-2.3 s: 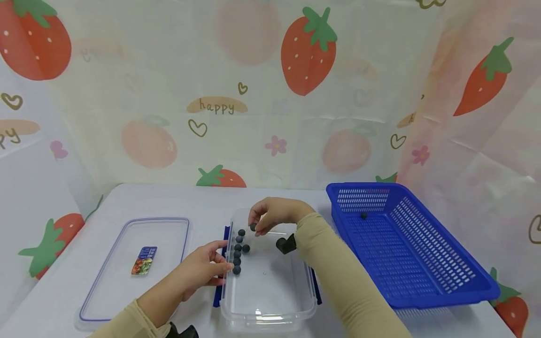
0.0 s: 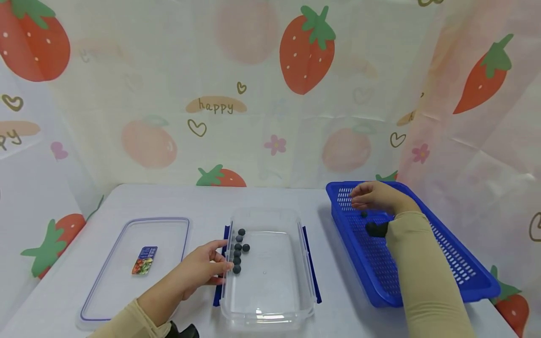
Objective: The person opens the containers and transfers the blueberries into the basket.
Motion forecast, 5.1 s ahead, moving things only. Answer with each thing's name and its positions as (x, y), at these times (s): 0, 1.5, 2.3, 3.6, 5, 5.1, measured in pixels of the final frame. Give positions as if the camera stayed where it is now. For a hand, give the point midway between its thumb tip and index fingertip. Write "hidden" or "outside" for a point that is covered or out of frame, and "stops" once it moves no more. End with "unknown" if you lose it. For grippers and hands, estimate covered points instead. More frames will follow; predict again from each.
blueberry: (246, 248) (246, 248) (246, 251) (290, 199) (355, 214) (357, 215)
right hand: (343, 198) (245, 233) (248, 245) (287, 199) (347, 212) (347, 211)

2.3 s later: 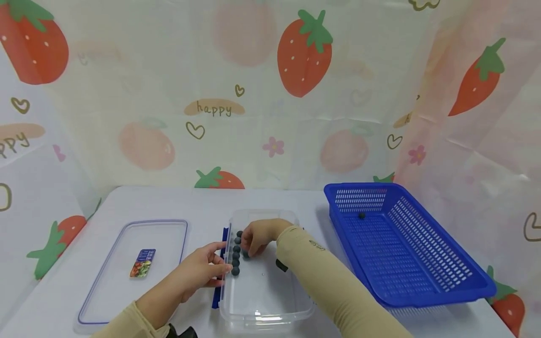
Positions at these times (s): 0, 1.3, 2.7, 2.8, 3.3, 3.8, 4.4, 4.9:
blueberry: (245, 253) (289, 200) (353, 215) (355, 216) (362, 218) (370, 220) stops
right hand: (247, 247) (285, 201) (345, 213) (345, 212) (329, 188) (273, 192) (244, 223) (241, 230)

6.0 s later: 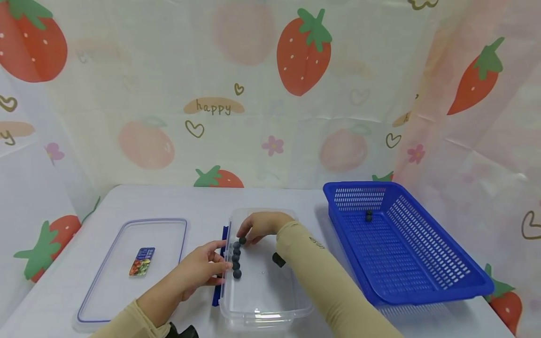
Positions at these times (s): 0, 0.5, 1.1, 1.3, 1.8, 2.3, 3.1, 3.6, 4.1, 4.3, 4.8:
blueberry: (243, 240) (242, 238) (250, 222) (271, 205) (334, 191) (355, 205) hidden hidden hidden hidden hidden
right hand: (240, 236) (241, 234) (250, 219) (270, 204) (326, 191) (346, 204) (347, 210) (330, 191) (283, 195) (267, 201) (240, 223)

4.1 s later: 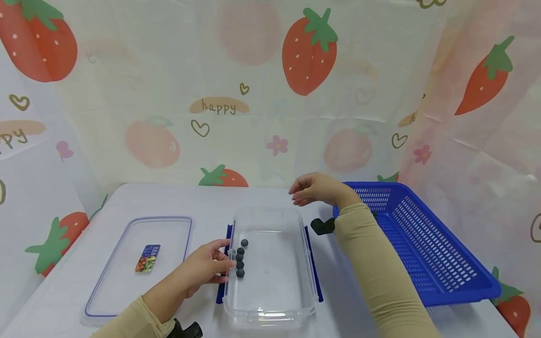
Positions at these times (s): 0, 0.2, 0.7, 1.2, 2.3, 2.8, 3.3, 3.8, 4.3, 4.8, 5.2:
blueberry: (244, 242) (244, 242) (244, 242) (244, 242) (240, 244) (240, 243) (239, 241) (249, 219) (287, 196) (350, 195) (360, 209)
right hand: (287, 194) (271, 201) (244, 222) (244, 231) (241, 237) (240, 235) (240, 236) (250, 217) (285, 195) (341, 195) (351, 207)

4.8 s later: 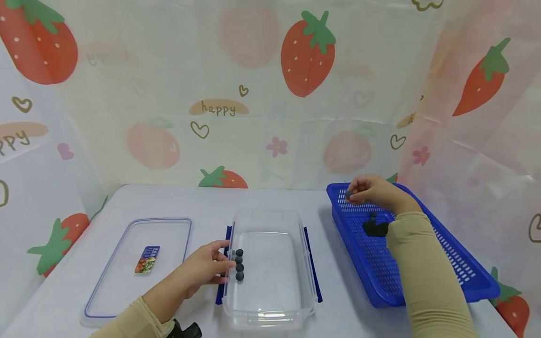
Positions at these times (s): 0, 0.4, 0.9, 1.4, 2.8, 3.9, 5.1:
blueberry: (348, 195) (359, 209) (359, 219) hidden hidden hidden hidden
blueberry: (239, 253) (239, 253) (239, 253) (239, 253) (239, 253) (238, 249) (272, 204)
right hand: (340, 195) (351, 208) (351, 217) (347, 204) (242, 226) (240, 242) (271, 203)

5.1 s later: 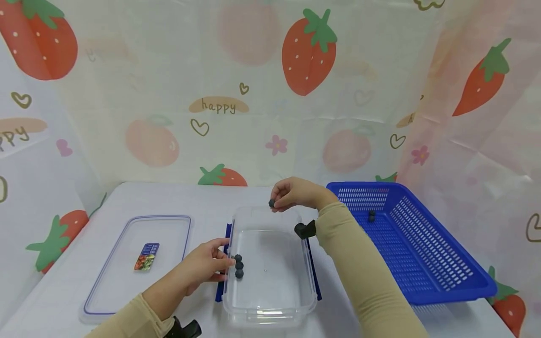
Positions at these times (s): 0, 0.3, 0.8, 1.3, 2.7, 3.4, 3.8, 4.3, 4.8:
blueberry: (272, 203) (303, 195) (348, 206) (352, 222) hidden hidden hidden hidden hidden
blueberry: (238, 257) (238, 257) (238, 257) (238, 257) (238, 257) (238, 257) (238, 256) (236, 253) (245, 236)
right hand: (271, 202) (299, 194) (342, 205) (346, 221) (258, 224) (240, 247) (240, 250) (238, 247) (245, 231)

